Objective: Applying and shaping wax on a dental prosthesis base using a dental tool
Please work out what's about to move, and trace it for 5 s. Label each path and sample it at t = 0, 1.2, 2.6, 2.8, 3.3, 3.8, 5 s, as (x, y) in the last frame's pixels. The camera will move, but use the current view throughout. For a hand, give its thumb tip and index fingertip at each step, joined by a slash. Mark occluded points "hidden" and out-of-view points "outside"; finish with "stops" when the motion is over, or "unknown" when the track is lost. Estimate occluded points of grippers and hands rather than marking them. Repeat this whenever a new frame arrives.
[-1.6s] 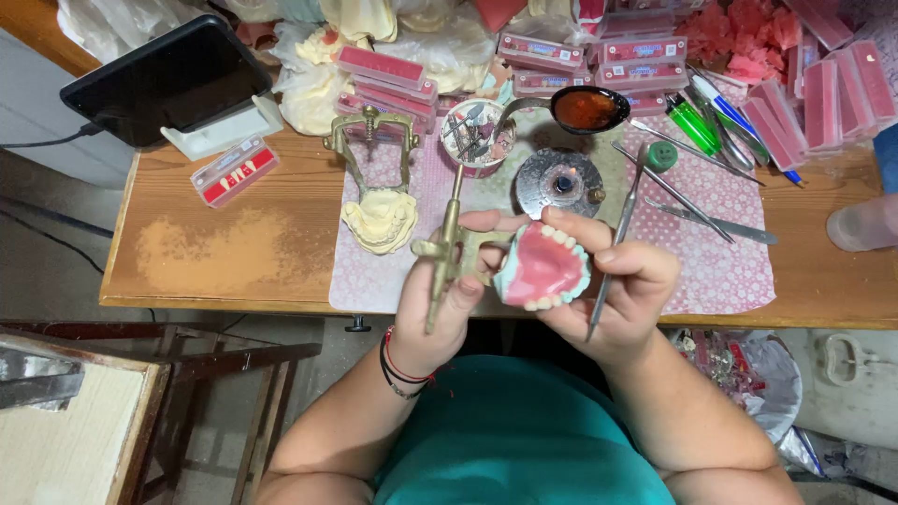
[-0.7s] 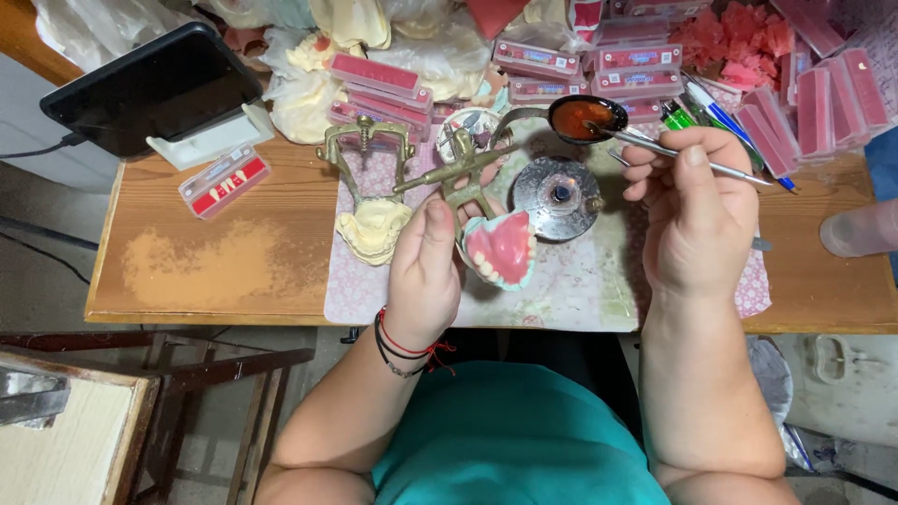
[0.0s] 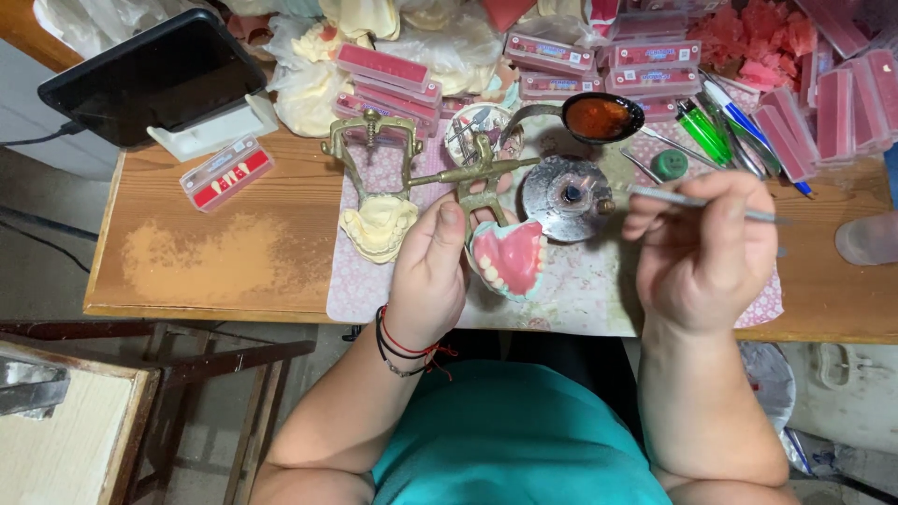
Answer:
metal dental wax spatula: (696, 203) (644, 253) (694, 162) (700, 163) (633, 259) (641, 256) (696, 165)
left hand: (453, 206)/(495, 182) (458, 204)/(504, 190) (458, 207)/(498, 185) (461, 204)/(504, 187) (467, 211)/(498, 203) (466, 210)/(499, 208) (457, 204)/(498, 185)
right hand: (728, 193)/(695, 191) (665, 263)/(635, 247) (704, 151)/(681, 145) (718, 157)/(698, 148) (652, 269)/(628, 252) (653, 266)/(629, 247) (703, 151)/(682, 147)

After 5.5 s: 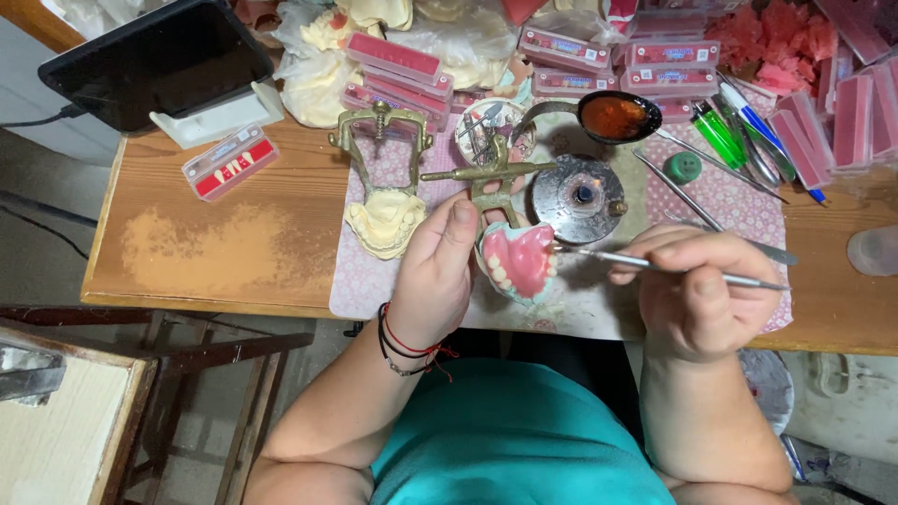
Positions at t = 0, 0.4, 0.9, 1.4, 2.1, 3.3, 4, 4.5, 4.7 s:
metal dental wax spatula: (666, 268) (654, 287) (660, 291) (655, 298) (664, 297) (687, 217) stops
left hand: (469, 202)/(512, 186) (468, 202)/(512, 186) (465, 202)/(508, 190) (465, 201)/(509, 187) (466, 203)/(506, 188) (459, 202)/(499, 184) (460, 201)/(497, 185) (463, 203)/(500, 186) (468, 202)/(512, 205)
right hand: (698, 275)/(662, 258) (675, 295)/(643, 283) (683, 299)/(651, 289) (678, 303)/(644, 293) (688, 305)/(654, 293) (694, 195)/(662, 195) stops

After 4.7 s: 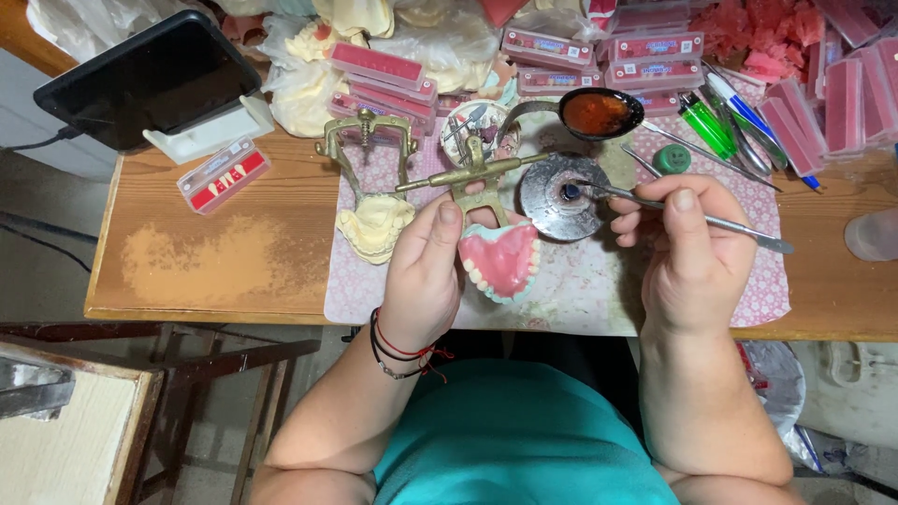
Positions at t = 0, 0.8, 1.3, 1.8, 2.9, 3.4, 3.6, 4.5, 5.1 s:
metal dental wax spatula: (671, 210) (636, 285) (632, 289) (635, 287) (642, 302) (644, 296) (647, 297) (642, 287) (642, 287)
left hand: (450, 206)/(496, 206) (464, 213)/(491, 196) (465, 215)/(494, 201) (457, 210)/(489, 195) (452, 206)/(490, 188) stops
right hand: (680, 189)/(650, 190) (643, 289)/(611, 279) (636, 295)/(604, 284) (645, 294)/(611, 285) (651, 311)/(617, 299) (650, 307)/(622, 295) (654, 309)/(628, 294) (653, 296)/(614, 278) (655, 301)/(615, 282)

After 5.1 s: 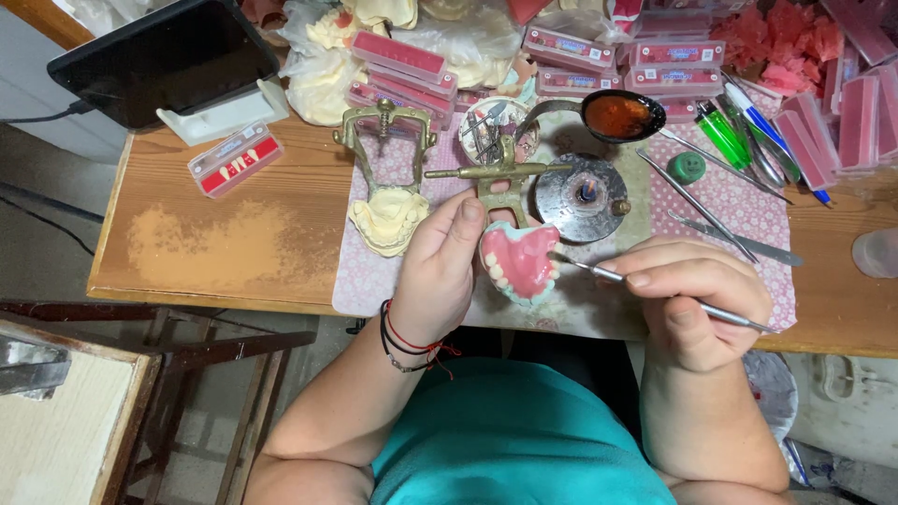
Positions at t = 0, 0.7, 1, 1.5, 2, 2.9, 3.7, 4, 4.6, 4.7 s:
metal dental wax spatula: (662, 292) (684, 213) (691, 212) (699, 212) (726, 168) (642, 273) (650, 271) (651, 274) (674, 271) (665, 274)
left hand: (475, 203)/(507, 183) (471, 202)/(505, 186) (469, 201)/(505, 189) (470, 199)/(507, 186) (483, 204)/(519, 201) (490, 209)/(510, 188) (491, 208)/(511, 199) (490, 210)/(508, 199) (492, 207)/(515, 207) (491, 207)/(510, 202)
right hand: (676, 306)/(633, 286) (697, 194)/(671, 196) (709, 193)/(675, 196) (717, 194)/(682, 196) (739, 149)/(709, 150) (661, 284)/(626, 266) (661, 277)/(631, 259) (660, 280)/(632, 264) (681, 271)/(651, 258) (678, 277)/(647, 264)

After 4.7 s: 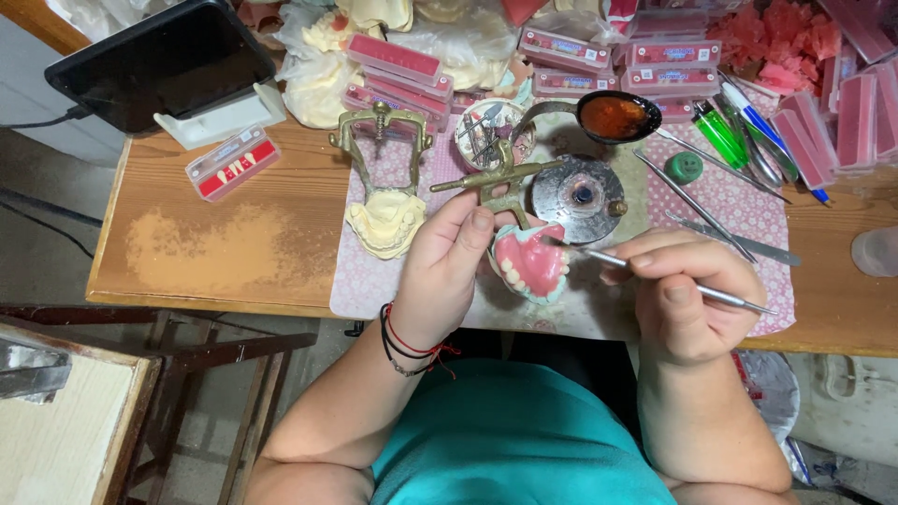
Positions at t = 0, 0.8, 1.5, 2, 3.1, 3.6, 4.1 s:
metal dental wax spatula: (659, 276) (716, 203) (697, 244) (637, 288) (643, 293) (637, 312) (644, 304)
left hand: (486, 211)/(506, 205) (485, 209)/(510, 209) (481, 209)/(514, 200) (487, 210)/(517, 186) stops
right hand: (673, 280)/(642, 266) (737, 201)/(713, 190) (713, 245)/(683, 230) (648, 291)/(622, 278) (654, 300)/(625, 284) (646, 333)/(607, 303) (661, 321)/(624, 299)

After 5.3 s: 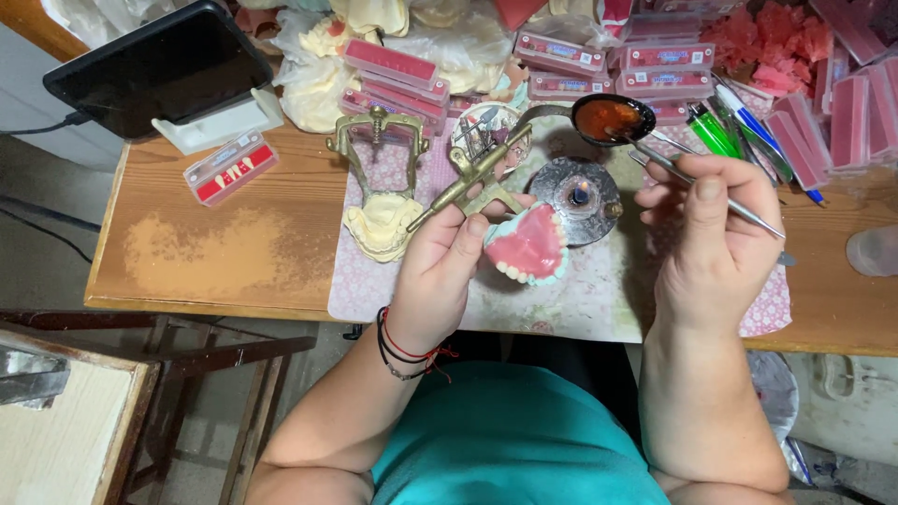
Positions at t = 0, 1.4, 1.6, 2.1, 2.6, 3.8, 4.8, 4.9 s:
pink wax denture on brass articulator arm: (518, 236) (518, 247) (518, 249) (519, 253) (515, 257) (505, 263) stops
metal dental wax spatula: (702, 187) (669, 279) (669, 284) (668, 278) (664, 268) (658, 268) (647, 280) (648, 275)
left hand: (481, 220)/(506, 214) (482, 220)/(495, 188) (483, 218)/(500, 188) (483, 217)/(504, 200) (484, 217)/(513, 197) (479, 215)/(509, 203) stops
right hand: (708, 175)/(691, 166) (693, 286)/(665, 272) (691, 290)/(662, 277) (691, 285)/(665, 274) (690, 273)/(666, 260) (692, 268)/(657, 260) (681, 289)/(644, 275) (681, 287)/(646, 269)

